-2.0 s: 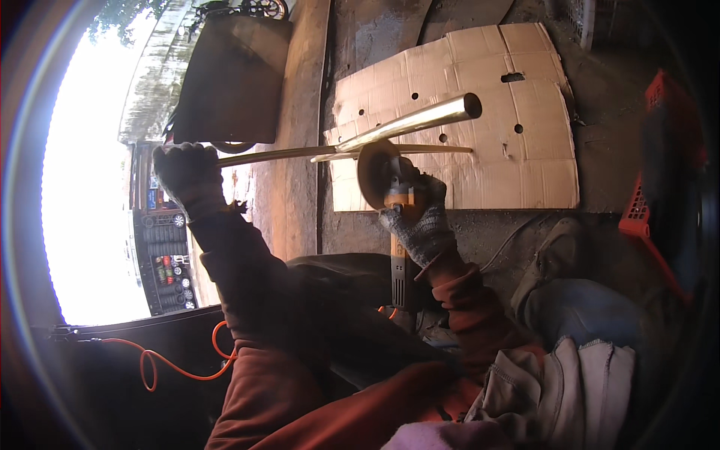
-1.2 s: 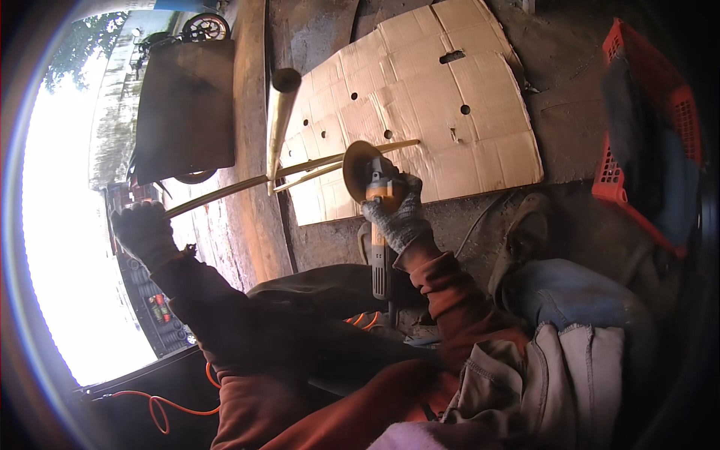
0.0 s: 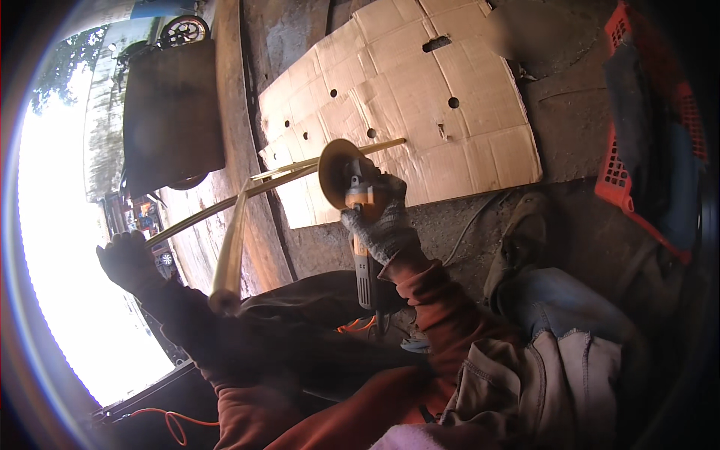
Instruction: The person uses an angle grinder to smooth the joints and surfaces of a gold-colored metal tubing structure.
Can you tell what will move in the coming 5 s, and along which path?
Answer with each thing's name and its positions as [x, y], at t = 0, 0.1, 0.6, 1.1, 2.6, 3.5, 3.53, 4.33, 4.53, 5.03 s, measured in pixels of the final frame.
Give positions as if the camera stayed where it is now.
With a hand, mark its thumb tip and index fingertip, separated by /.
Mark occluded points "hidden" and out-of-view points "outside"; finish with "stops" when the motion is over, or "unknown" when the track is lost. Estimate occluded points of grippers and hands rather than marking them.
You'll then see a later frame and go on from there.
orange and gray angle grinder: [361, 209] [377, 208] [346, 220] [372, 215] [347, 220] [373, 213] [364, 216] [370, 215] [357, 225] [380, 214]
gold metal tubing frame: [243, 196] [239, 201] [239, 202] [244, 195] [248, 175] [254, 164] [255, 163] [254, 177] [255, 182] [257, 192]
left hand: [132, 241]/[133, 245] [129, 247]/[129, 251] [151, 227]/[154, 239] [121, 235]/[136, 232] [109, 215]/[115, 225] [103, 196]/[110, 206] [104, 195]/[111, 205] [132, 211]/[137, 219] [132, 214]/[137, 224] [131, 233]/[135, 244]
right hand: [349, 214]/[378, 179] [362, 205]/[395, 177] [334, 222]/[352, 184] [356, 215]/[388, 183] [330, 221]/[362, 178] [351, 210]/[370, 171] [344, 215]/[363, 175] [353, 213]/[384, 182] [342, 221]/[370, 183] [360, 216]/[390, 181]

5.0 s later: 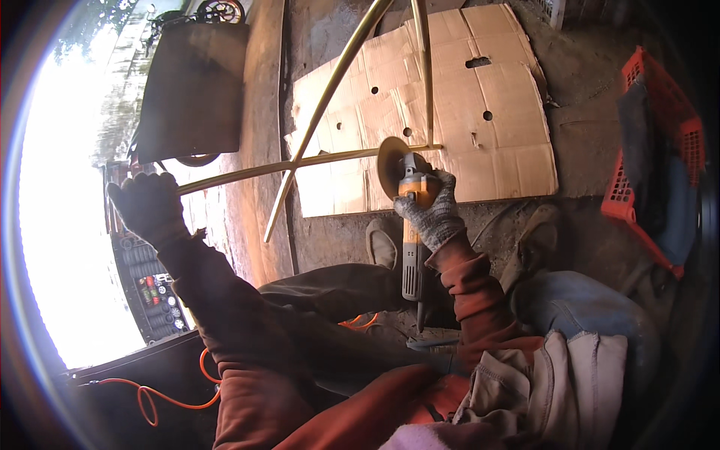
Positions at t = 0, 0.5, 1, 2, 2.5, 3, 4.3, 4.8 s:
orange and gray angle grinder: [414, 204] [415, 203] [367, 219] [371, 219] [371, 216] [371, 215] [380, 210] [420, 200]
gold metal tubing frame: [294, 164] [296, 161] [300, 161] [303, 160] [304, 159] [303, 159] [278, 169] [272, 175]
left hand: [150, 176]/[151, 188] [165, 160]/[164, 178] [139, 169]/[145, 175] [134, 163]/[139, 171] [128, 168]/[136, 176] [126, 168]/[137, 181] [162, 179]/[163, 187] [163, 182]/[164, 191]
right hand: [396, 202]/[427, 174] [394, 201]/[425, 174] [355, 226]/[380, 178] [361, 225]/[382, 176] [362, 226]/[382, 174] [362, 223]/[384, 171] [371, 215]/[399, 176] [409, 195]/[438, 173]

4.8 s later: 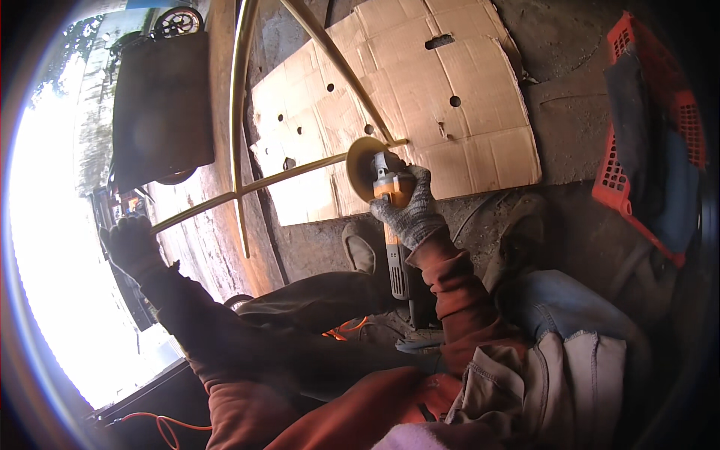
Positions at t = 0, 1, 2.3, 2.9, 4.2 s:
orange and gray angle grinder: [389, 204] [382, 208] [392, 190] [394, 192] [479, 192]
gold metal tubing frame: [237, 193] [237, 195] [236, 195] [230, 188] [214, 200]
left hand: [134, 222]/[137, 231] [139, 225]/[140, 232] [140, 221]/[143, 228] [141, 212]/[140, 215] [101, 195]/[119, 199]
right hand: [376, 201]/[406, 172] [368, 210]/[398, 178] [378, 185]/[413, 168] [393, 175]/[415, 167] [496, 154]/[505, 137]

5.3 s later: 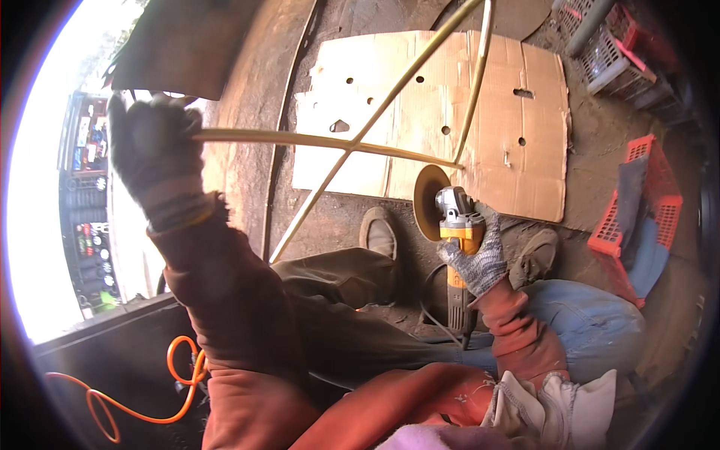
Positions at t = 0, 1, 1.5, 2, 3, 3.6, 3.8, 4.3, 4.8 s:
orange and gray angle grinder: [459, 245] [444, 231] [442, 233] [442, 236] [439, 234] [439, 230] [440, 227] [454, 228] [461, 226]
gold metal tubing frame: [352, 145] [355, 155] [369, 156] [367, 155] [357, 154] [343, 157] [339, 154] [311, 159] [315, 160]
left hand: [124, 104]/[157, 125] [86, 140]/[119, 162] [74, 145]/[114, 163] [81, 141]/[118, 154] [87, 138]/[118, 155] [88, 139]/[120, 152] [93, 137]/[118, 156] [125, 131]/[128, 150] [86, 148]/[109, 159]
right hand: [444, 246]/[473, 207] [423, 239]/[451, 188] [423, 240]/[450, 183] [425, 244]/[450, 188] [422, 239]/[447, 190] [423, 230]/[449, 194] [423, 230]/[452, 189] [439, 224]/[465, 197] [448, 214]/[471, 195]

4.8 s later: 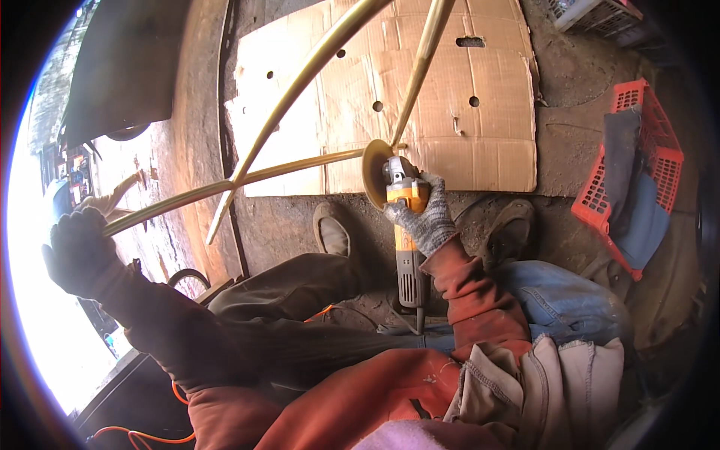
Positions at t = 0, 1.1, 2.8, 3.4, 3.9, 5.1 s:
orange and gray angle grinder: [406, 215] [399, 216] [341, 226] [375, 213] [365, 223] [529, 252]
gold metal tubing frame: [235, 182] [232, 178] [236, 156] [255, 148] [258, 156] [270, 149]
left hand: [53, 246]/[70, 248] [73, 216]/[84, 225] [38, 203]/[55, 222] unknown
right hand: [387, 205]/[416, 177] [375, 211]/[405, 178] [331, 225]/[360, 176] [358, 214]/[390, 168] [346, 225]/[378, 169] [578, 230]/[530, 194]

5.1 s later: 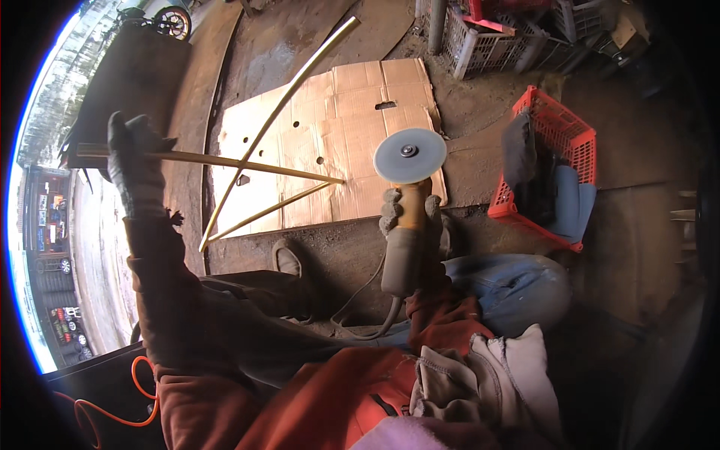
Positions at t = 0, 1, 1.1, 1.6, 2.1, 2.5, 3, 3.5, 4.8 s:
orange and gray angle grinder: [411, 214] [518, 237] [521, 244] [501, 268] [471, 266] [454, 258] [455, 259] [478, 259] [439, 257]
gold metal tubing frame: [242, 164] [174, 130] [188, 129] [285, 181] [331, 205] [332, 219] [326, 222] [296, 206] [250, 158]
left hand: [119, 114]/[145, 116] [151, 103]/[179, 133] [171, 94]/[192, 132] [301, 154]/[281, 189] [331, 191]/[312, 209] [334, 207]/[318, 219] [340, 278]/[316, 245] [268, 312]/[265, 276] [114, 172]/[136, 157]
right hand: [442, 186]/[398, 174] [534, 250]/[501, 204] [532, 264]/[501, 215] [520, 295]/[487, 240] [504, 267]/[461, 209] [481, 249]/[449, 180] [485, 234]/[451, 174] [502, 223]/[465, 194] [441, 231]/[435, 208]

